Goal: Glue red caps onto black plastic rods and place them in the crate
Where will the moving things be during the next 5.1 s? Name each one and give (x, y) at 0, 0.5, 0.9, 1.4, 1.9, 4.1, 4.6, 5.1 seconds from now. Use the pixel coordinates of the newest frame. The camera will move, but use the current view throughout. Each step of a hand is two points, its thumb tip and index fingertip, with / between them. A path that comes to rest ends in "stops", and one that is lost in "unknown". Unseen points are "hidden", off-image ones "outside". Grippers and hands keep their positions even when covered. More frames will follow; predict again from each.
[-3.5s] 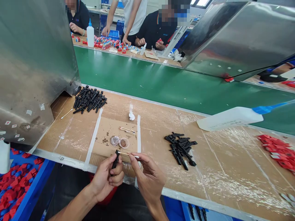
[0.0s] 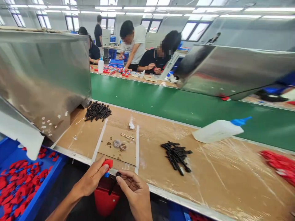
black plastic rod: (114, 184) (120, 182) (115, 186) (126, 183) (126, 182) hidden hidden hidden
red and blue cap: (107, 165) (118, 166) (124, 176) (136, 177) (136, 180) hidden hidden hidden
black plastic rod: hidden hidden hidden hidden hidden (188, 162) (162, 161) (135, 160)
left hand: (106, 166)/(110, 164) (118, 169)/(120, 163) (122, 166)/(124, 155) (128, 188)/(132, 172) (129, 187)/(132, 172) unknown
right hand: (117, 177)/(118, 173) (122, 176)/(124, 172) (118, 187)/(121, 165) (133, 191)/(136, 169) (133, 191)/(135, 169) (189, 165)/(188, 161) unknown

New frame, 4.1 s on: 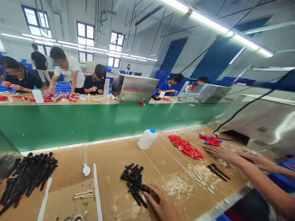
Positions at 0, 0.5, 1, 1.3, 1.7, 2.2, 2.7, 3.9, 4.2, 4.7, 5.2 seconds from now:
cotton swab: (83, 217) (83, 217) (83, 217) (83, 217) outside outside outside outside outside outside (82, 220)
black plastic rod: (144, 188) (125, 212) outside outside outside outside outside outside outside outside outside

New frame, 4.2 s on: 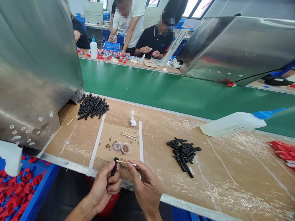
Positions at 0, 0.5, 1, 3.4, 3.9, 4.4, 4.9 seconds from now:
cotton swab: (126, 163) (127, 162) (133, 148) (131, 152) stops
black plastic rod: (114, 167) (115, 168) (113, 167) hidden (137, 203) (125, 201) (127, 197)
red and blue cap: hidden hidden hidden hidden (111, 166) (103, 174) (105, 172)
right hand: (129, 167)/(129, 162) (129, 167)/(129, 162) (135, 150)/(134, 145) unknown

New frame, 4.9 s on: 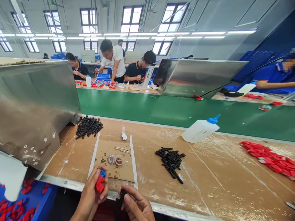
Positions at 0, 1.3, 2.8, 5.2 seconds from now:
black plastic rod: (120, 202) (117, 204) (119, 212) (150, 220)
red and blue cap: (100, 182) (105, 179) (129, 198) (166, 216)
left hand: (101, 170)/(107, 170) (102, 176)/(106, 175) (122, 214)/(126, 188) (136, 215)/(141, 211)
right hand: (126, 197)/(122, 188) (122, 196)/(121, 188) (129, 216)/(125, 188) outside/(157, 199)

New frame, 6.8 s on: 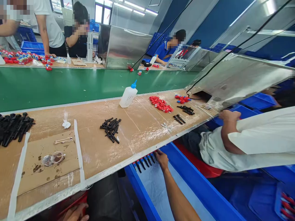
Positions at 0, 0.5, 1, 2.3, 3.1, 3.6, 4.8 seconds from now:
cotton swab: (61, 156) (61, 156) (61, 156) (59, 160) (67, 156) (63, 164) (52, 178)
black plastic rod: hidden hidden hidden (24, 199) (36, 193) stops
right hand: (156, 146)/(158, 146) (137, 141)/(138, 137) (107, 124)/(103, 122) (55, 164)/(57, 160) (66, 159)/(68, 154) (65, 165)/(65, 161) (56, 180)/(53, 176)

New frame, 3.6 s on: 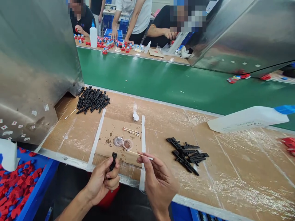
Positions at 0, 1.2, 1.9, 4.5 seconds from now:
cotton swab: (139, 155) (125, 159) (125, 161) (131, 152)
left hand: (113, 156)/(117, 166) (111, 157)/(116, 167) (111, 157)/(117, 166) (39, 194)/(50, 177)
right hand: (144, 158)/(144, 154) (128, 164)/(128, 158) (128, 167)/(128, 160) unknown

